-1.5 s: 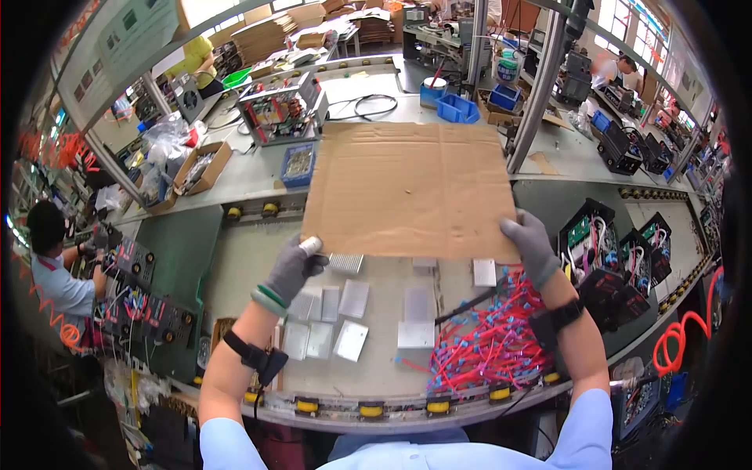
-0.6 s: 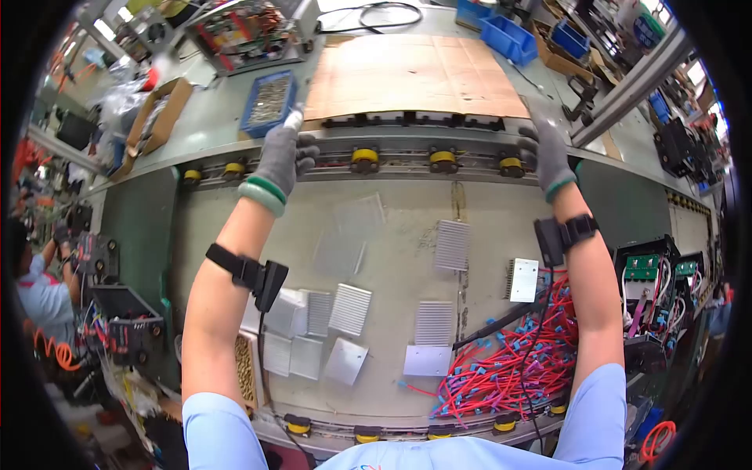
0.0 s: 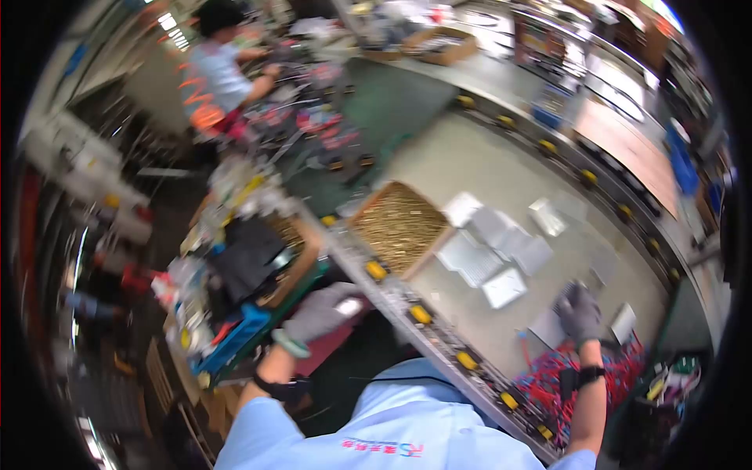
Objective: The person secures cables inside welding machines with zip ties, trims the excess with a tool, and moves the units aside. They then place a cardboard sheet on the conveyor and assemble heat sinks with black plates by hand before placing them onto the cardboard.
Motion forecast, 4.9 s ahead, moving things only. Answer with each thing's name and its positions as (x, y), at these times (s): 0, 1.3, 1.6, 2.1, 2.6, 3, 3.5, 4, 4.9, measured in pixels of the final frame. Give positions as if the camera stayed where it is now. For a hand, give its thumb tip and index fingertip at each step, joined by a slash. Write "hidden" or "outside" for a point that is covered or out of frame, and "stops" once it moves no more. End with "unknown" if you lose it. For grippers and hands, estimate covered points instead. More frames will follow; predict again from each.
black plastic plate: hidden (498, 302) (518, 375) (478, 324) (475, 322) (474, 320) (499, 356) (502, 359) (502, 366)
finned aluminum heat sink: (548, 328) (548, 328) (548, 328) (536, 327) (534, 326) (532, 326) (504, 335) (501, 343) (501, 353)
left hand: (359, 304)/(361, 288) (451, 302)/(449, 275) (483, 365)/(503, 370) (447, 298)/(487, 325) (452, 301)/(486, 318) (452, 300)/(487, 320) (485, 306)/(524, 325) (486, 313)/(522, 334) (510, 344)/(525, 349)
right hand: (565, 304)/(579, 284) (490, 327)/(511, 295) (522, 356)/(521, 337) (531, 341)/(548, 315) (519, 341)/(517, 325) (527, 343)/(530, 323) (502, 314)/(522, 306) (498, 316)/(518, 319) (496, 324)/(506, 334)

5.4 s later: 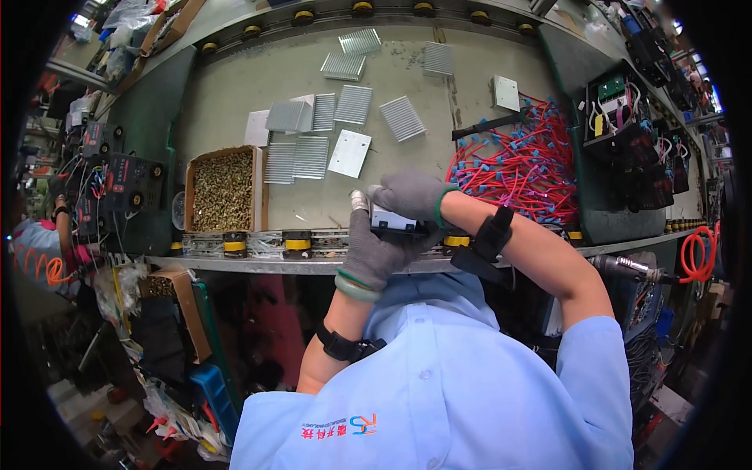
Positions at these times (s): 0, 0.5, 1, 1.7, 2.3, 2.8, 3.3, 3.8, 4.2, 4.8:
black plastic plate: (397, 228) (375, 137) (369, 0) outside outside stops
finned aluminum heat sink: (394, 216) (374, 157) outside outside outside stops
black plastic plate: hidden hidden hidden hidden hidden hidden hidden (157, 324) (149, 320) (321, 191)
finned aluminum heat sink: (288, 115) (288, 115) (288, 115) (288, 115) (280, 122) (293, 79) (361, 150) (361, 186) (361, 194) (344, 170)
left hand: (363, 191)/(417, 188) (333, 146)/(389, 124) (316, 15)/(363, 16) (297, 164)/(312, 160) (306, 191)/(323, 186) (141, 345)/(130, 356) (127, 334)/(123, 335) (160, 356)/(145, 316) (136, 326)/(131, 316) (309, 192)/(340, 169)
right hand: (370, 192)/(390, 198) (397, 134)/(403, 101) (411, 8)/(399, 7) outside (290, 125)/(288, 103) (305, 46)/(282, 76) (360, 136)/(350, 143) (361, 170)/(349, 179) (363, 177)/(352, 187) (352, 145)/(343, 143)

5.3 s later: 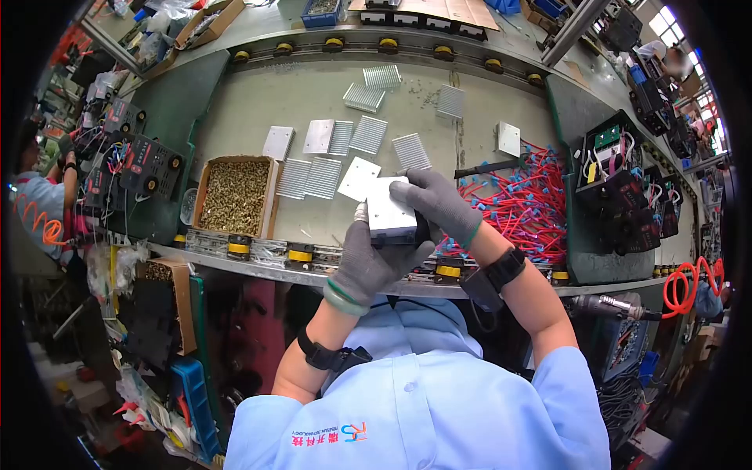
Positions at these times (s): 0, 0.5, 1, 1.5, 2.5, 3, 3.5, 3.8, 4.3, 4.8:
black plastic plate: (396, 233) (399, 233) (399, 233) (398, 235) (398, 241) (399, 241) (398, 241) (399, 245) (398, 130) outside
finned aluminum heat sink: (390, 206) (394, 213) (396, 213) (394, 216) (395, 227) (397, 225) (397, 226) (398, 231) (406, 151) outside
left hand: (372, 198)/(415, 198) (375, 208)/(418, 211) (404, 219)/(421, 215) (407, 227)/(418, 218) (381, 205)/(418, 215) (382, 200)/(419, 211) (381, 201)/(419, 211) (385, 208)/(420, 215) (394, 151)/(412, 139) (359, 157)/(367, 157)
right hand: (396, 190)/(396, 190) (398, 194)/(396, 205) (396, 194)/(396, 205) (397, 199)/(397, 210) (399, 211)/(398, 224) (396, 206)/(398, 220) (397, 206)/(399, 221) (398, 211)/(403, 225) (428, 153)/(419, 142) outside/(443, 7)

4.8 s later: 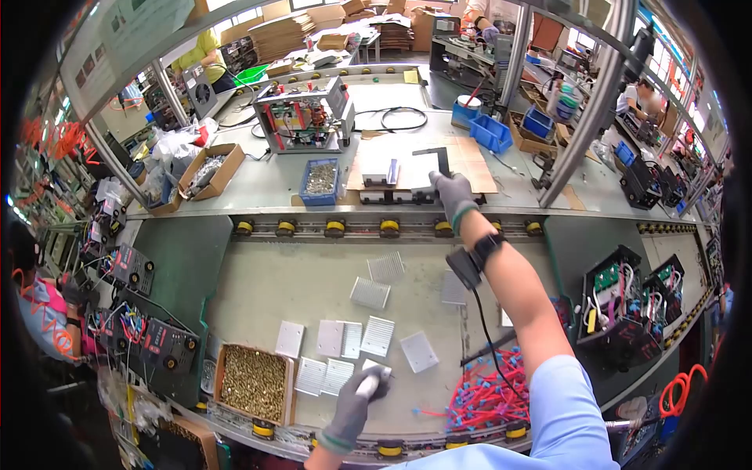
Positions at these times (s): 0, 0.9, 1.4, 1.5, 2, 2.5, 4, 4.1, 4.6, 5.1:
black plastic plate: (430, 167) (409, 172) stops
finned aluminum heat sink: (423, 172) (405, 167) stops
black plastic plate: hidden hidden hidden hidden hidden hidden outside (342, 463) (389, 450) (384, 428)
finned aluminum heat sink: (455, 288) (455, 288) (455, 288) (453, 296) (370, 408) (358, 447) (367, 464) (376, 455) (405, 436) (391, 429)
left hand: (372, 377)/(378, 371) (347, 392)/(355, 389) (343, 411)/(351, 404) (347, 415)/(355, 408) (349, 437)/(385, 428) (346, 441)/(364, 433) outside outside (371, 451)/(412, 432) (364, 427)/(404, 406)
right hand: (431, 174)/(441, 177) (412, 164)/(423, 176) (436, 258)/(449, 236) (440, 299)/(449, 271) (398, 404)/(358, 368) (373, 452)/(357, 404) (390, 463)/(351, 445) (385, 468)/(363, 452) (410, 440)/(389, 422) (381, 437)/(395, 399)

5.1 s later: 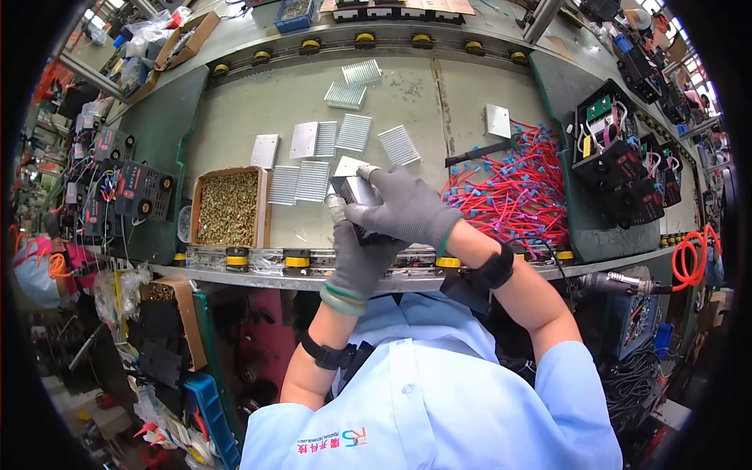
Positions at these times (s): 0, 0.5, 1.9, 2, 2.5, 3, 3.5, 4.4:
black plastic plate: (356, 209) (387, 228) (399, 234) (400, 235) (399, 237) (388, 174) (398, 48) outside
finned aluminum heat sink: (362, 197) (376, 206) (390, 215) (391, 216) (393, 221) (390, 188) (403, 57) outside
left hand: (331, 199)/(380, 184) (358, 201)/(401, 195) (385, 202)/(417, 200) (418, 218)/(424, 209) (361, 205)/(410, 203) (365, 171)/(402, 159) (357, 52)/(404, 58) (336, 166)/(351, 166)
right hand: (350, 209)/(368, 172) (379, 220)/(382, 189) (390, 221)/(392, 199) (391, 223)/(393, 200) (392, 229)/(396, 207) (398, 201)/(402, 145) (437, 61)/(427, 60) (429, 0)/(430, 5)

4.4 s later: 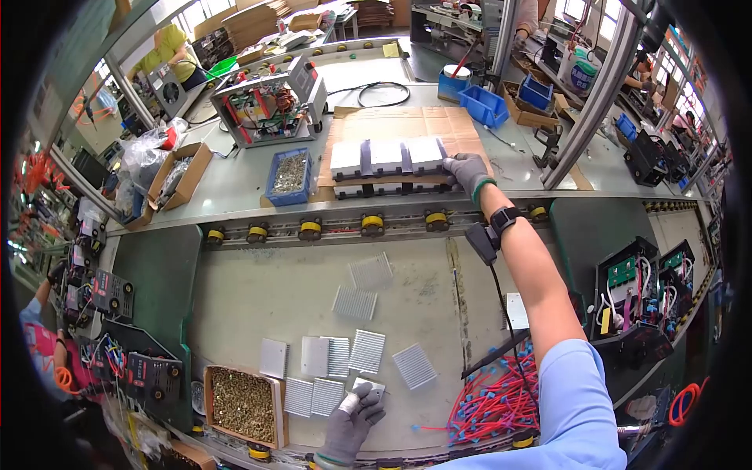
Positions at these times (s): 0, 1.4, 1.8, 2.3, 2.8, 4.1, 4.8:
finned aluminum heat sink: (517, 310) hidden (454, 368) hidden hidden (416, 461) (419, 462)
left hand: (352, 395)/(367, 390) outside outside unknown
right hand: (444, 161)/(444, 166) (497, 305)/(483, 293) (469, 363)/(444, 353) (440, 368)/(444, 332) (437, 378)/(447, 339) outside/(416, 430) outside/(414, 429)

